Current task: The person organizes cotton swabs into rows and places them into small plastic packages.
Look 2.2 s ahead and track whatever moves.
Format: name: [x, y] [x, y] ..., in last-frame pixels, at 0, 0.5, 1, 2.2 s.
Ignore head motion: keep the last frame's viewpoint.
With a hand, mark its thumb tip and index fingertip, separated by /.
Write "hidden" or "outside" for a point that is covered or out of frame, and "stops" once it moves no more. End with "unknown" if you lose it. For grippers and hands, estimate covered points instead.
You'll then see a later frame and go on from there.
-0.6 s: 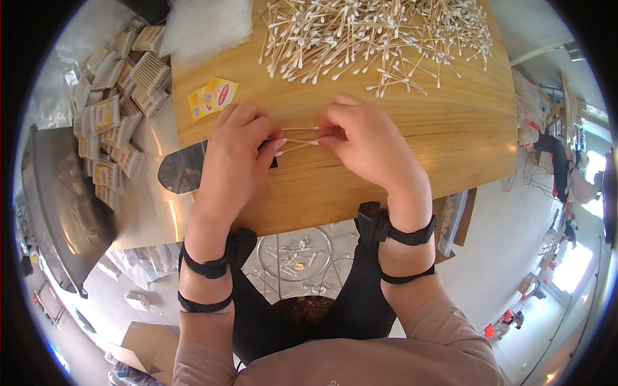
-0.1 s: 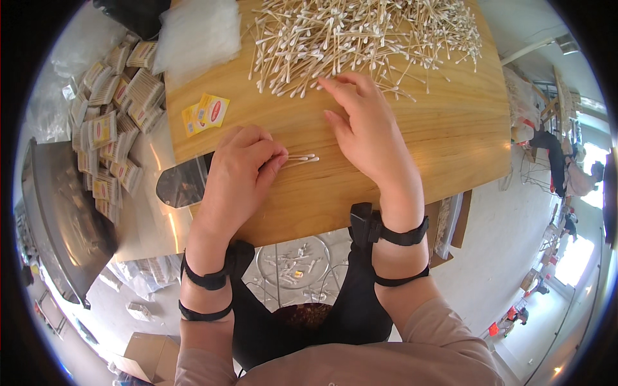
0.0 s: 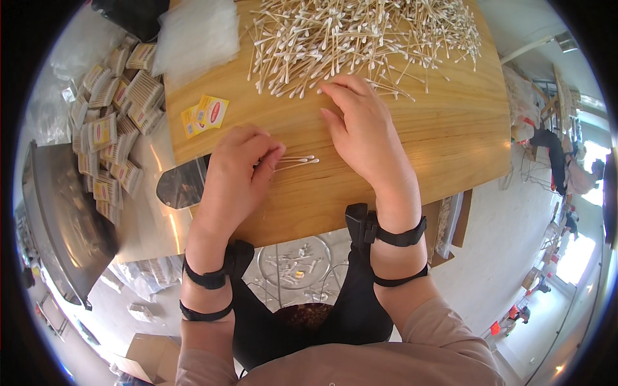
wooden cotton swab: hidden hidden [290, 126] [288, 147]
wooden cotton swab: hidden hidden [320, 93] [284, 144]
left hand: [273, 156]/[274, 145] [258, 146]/[287, 102] [239, 156]/[268, 135] [275, 155]/[267, 147]
right hand: [326, 108]/[325, 90] [308, 151]/[305, 148] [322, 112]/[320, 105] [332, 106]/[337, 103]

